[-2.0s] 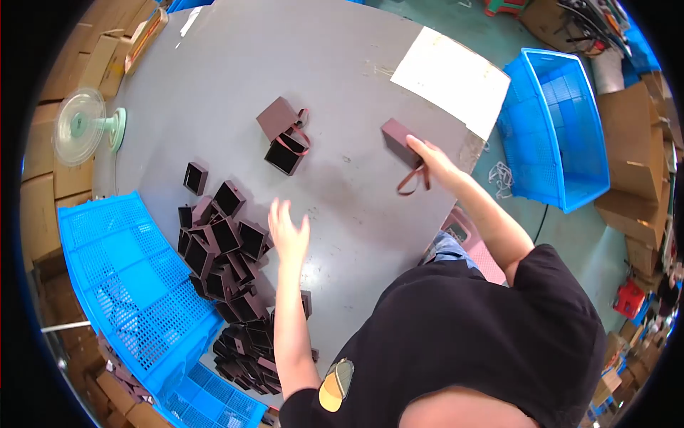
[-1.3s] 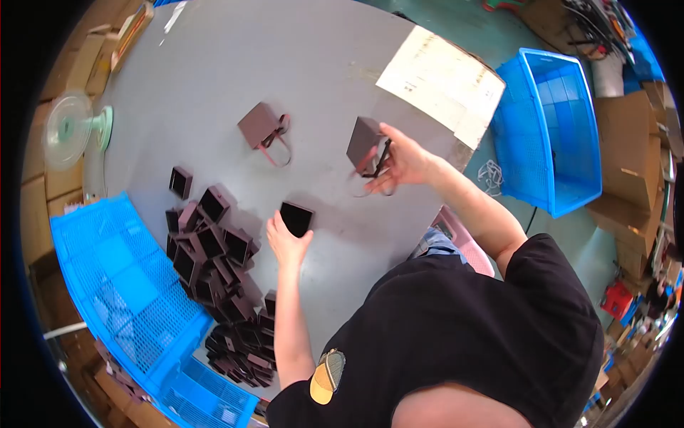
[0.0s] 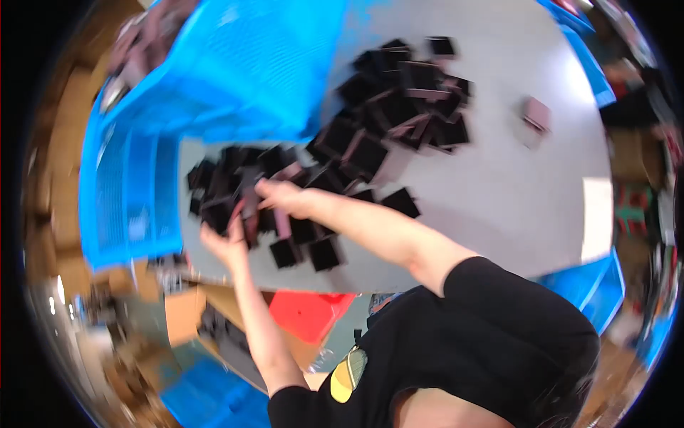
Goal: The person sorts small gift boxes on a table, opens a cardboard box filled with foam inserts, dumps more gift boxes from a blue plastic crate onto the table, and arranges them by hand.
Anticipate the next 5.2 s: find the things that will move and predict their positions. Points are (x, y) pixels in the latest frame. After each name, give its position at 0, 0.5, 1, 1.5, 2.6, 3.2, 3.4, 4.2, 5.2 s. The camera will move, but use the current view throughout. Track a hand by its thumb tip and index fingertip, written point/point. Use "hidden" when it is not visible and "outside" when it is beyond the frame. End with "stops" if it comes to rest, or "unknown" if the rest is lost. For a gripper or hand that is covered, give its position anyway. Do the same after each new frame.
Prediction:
mauve gift box sleeve with ribbon handles: (250, 198) (260, 168) (260, 168) (260, 168) (260, 168) (260, 168) (260, 168) (260, 168) hidden
mauve gift box sleeve with ribbon handles: (535, 113) (532, 108) (495, 138) (293, 178) hidden hidden hidden hidden hidden
pile of black gift box trays: (347, 144) (347, 144) (347, 144) (347, 144) (391, 162) (388, 184) (389, 181) (361, 179) (347, 178)
blue plastic crate of mauve sleeves: (230, 70) (230, 70) (230, 70) (230, 70) (230, 70) (230, 70) (230, 70) (230, 70) (240, 30)
left hand: (234, 219)/(206, 220) (309, 236)/(295, 229) (371, 269)/(357, 263) (357, 245)/(351, 241) (420, 83)/(427, 71) (430, 128)/(441, 109) (434, 113)/(439, 99) (375, 92)/(370, 85) (264, 94)/(220, 98)
right hand: (256, 183)/(252, 193) (526, 110)/(539, 98) (500, 131)/(501, 118) (320, 195)/(308, 174) (452, 86)/(451, 79) (480, 135)/(476, 121) (480, 135)/(477, 120) (445, 77)/(437, 56) outside

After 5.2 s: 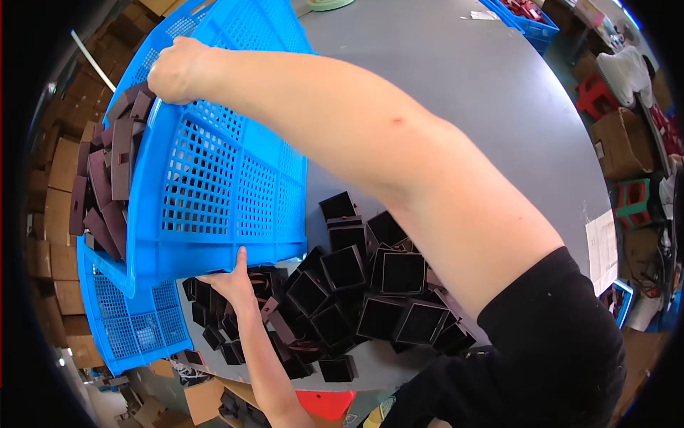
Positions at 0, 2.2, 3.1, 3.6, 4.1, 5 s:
blue plastic crate of mauve sleeves: (198, 160) (490, 66) (478, 25) stops
pink plastic stool: hidden hidden outside (483, 414) (485, 418) hidden
left hand: (241, 249)/(195, 256) (493, 207)/(479, 167) (468, 387)/(463, 382) (527, 399)/(526, 397) (477, 415)/(471, 416) (471, 334)/(457, 318)
right hand: (183, 90)/(175, 92) outside (480, 260)/(474, 225) (482, 255)/(473, 235) (508, 303)/(497, 289) (479, 257)/(476, 238)

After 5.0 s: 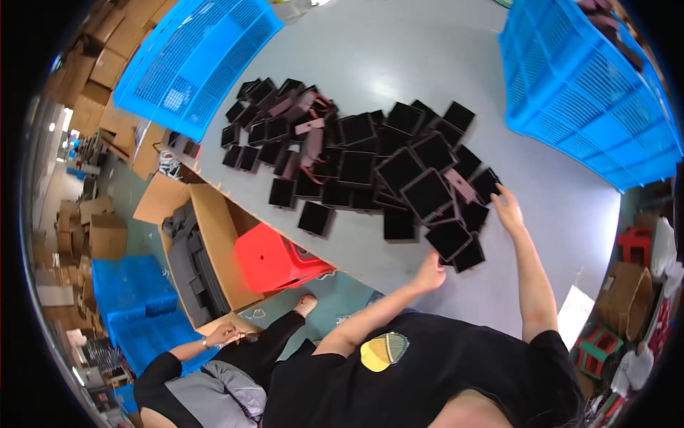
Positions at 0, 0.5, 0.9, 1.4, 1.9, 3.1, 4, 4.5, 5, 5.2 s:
pile of black gift box trays: (369, 160) (334, 150) (300, 149) (320, 150) (398, 170) (442, 173) (452, 180) stops
left hand: (441, 269)/(441, 245) (231, 184)/(225, 179) (215, 132)/(211, 126) (251, 125)/(246, 113) (319, 119)/(315, 102) (311, 173)/(300, 163) (116, 384)/(79, 369) unknown
right hand: (494, 196)/(498, 185) (404, 102)/(401, 85) (226, 102)/(227, 91) (250, 107)/(250, 95) (330, 95)/(332, 83) (393, 70)/(401, 63) (373, 245)/(365, 216) (317, 328)/(314, 311) (326, 347)/(317, 332) (357, 353)/(350, 340)

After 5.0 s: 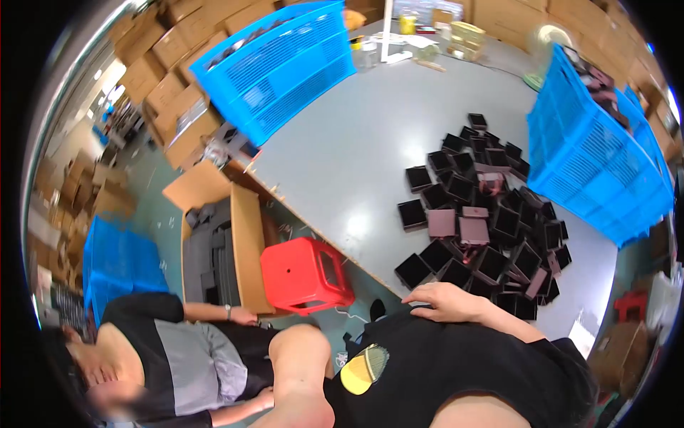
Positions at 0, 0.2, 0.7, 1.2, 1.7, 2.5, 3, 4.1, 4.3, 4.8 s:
blue plastic crate of mauve sleeves: (598, 150) (598, 150) (598, 150) (598, 150) (598, 150) (576, 164) (582, 165) (611, 178) (619, 182) (623, 190)
right hand: (416, 314)/(407, 302) (434, 330)/(426, 319) (530, 342)/(531, 331) (548, 375)/(550, 370) (629, 302)/(630, 294) (642, 170)/(649, 160) (654, 177)/(663, 170) (651, 212)/(655, 213) (660, 228)/(658, 232) (644, 215)/(662, 224)

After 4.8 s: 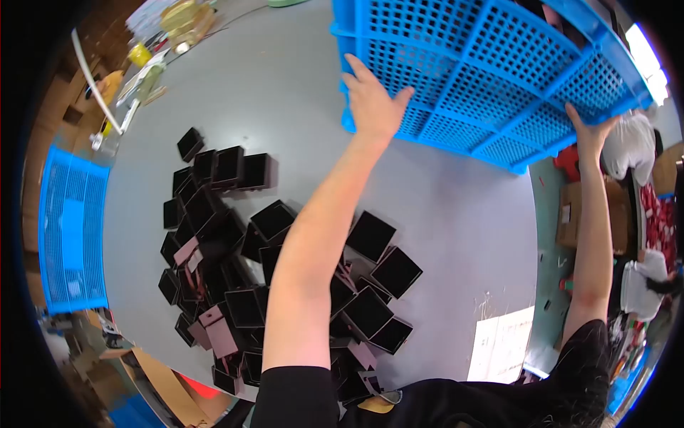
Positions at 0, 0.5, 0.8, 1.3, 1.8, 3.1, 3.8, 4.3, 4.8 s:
blue plastic crate of mauve sleeves: (486, 75) (497, 81) (493, 71) (234, 24) stops
blue plastic crate of gift box trays: (73, 230) (73, 230) (73, 230) (73, 230) (73, 230) (73, 230) (73, 269) hidden hidden
cardboard box of foam inserts: (160, 391) (160, 391) (160, 391) (160, 391) (160, 391) (140, 392) (123, 378) stops
left hand: (409, 95)/(346, 58) (458, 102)/(418, 56) (465, 87)/(425, 43) (343, 340)/(336, 313) (337, 413)/(327, 402) (125, 345)/(127, 345) (108, 312)/(106, 317) unknown
right hand: (567, 103)/(619, 109) (578, 79)/(594, 73) (569, 79)/(579, 69) (502, 278)/(506, 258) (396, 408)/(399, 377) (145, 373)/(148, 363) unknown

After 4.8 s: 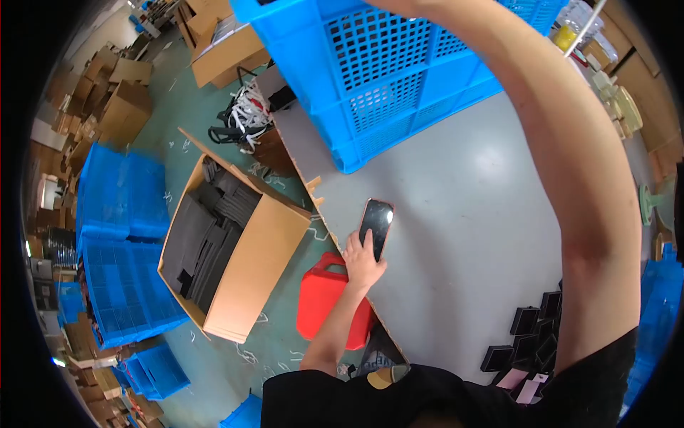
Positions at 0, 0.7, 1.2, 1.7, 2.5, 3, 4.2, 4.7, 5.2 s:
blue plastic crate of gift box trays: hidden (457, 55) (541, 75) (649, 168) (624, 219) (636, 238) hidden outside outside
smartphone in a pink case: hidden (397, 284) (400, 295) (413, 336) (396, 316) stops

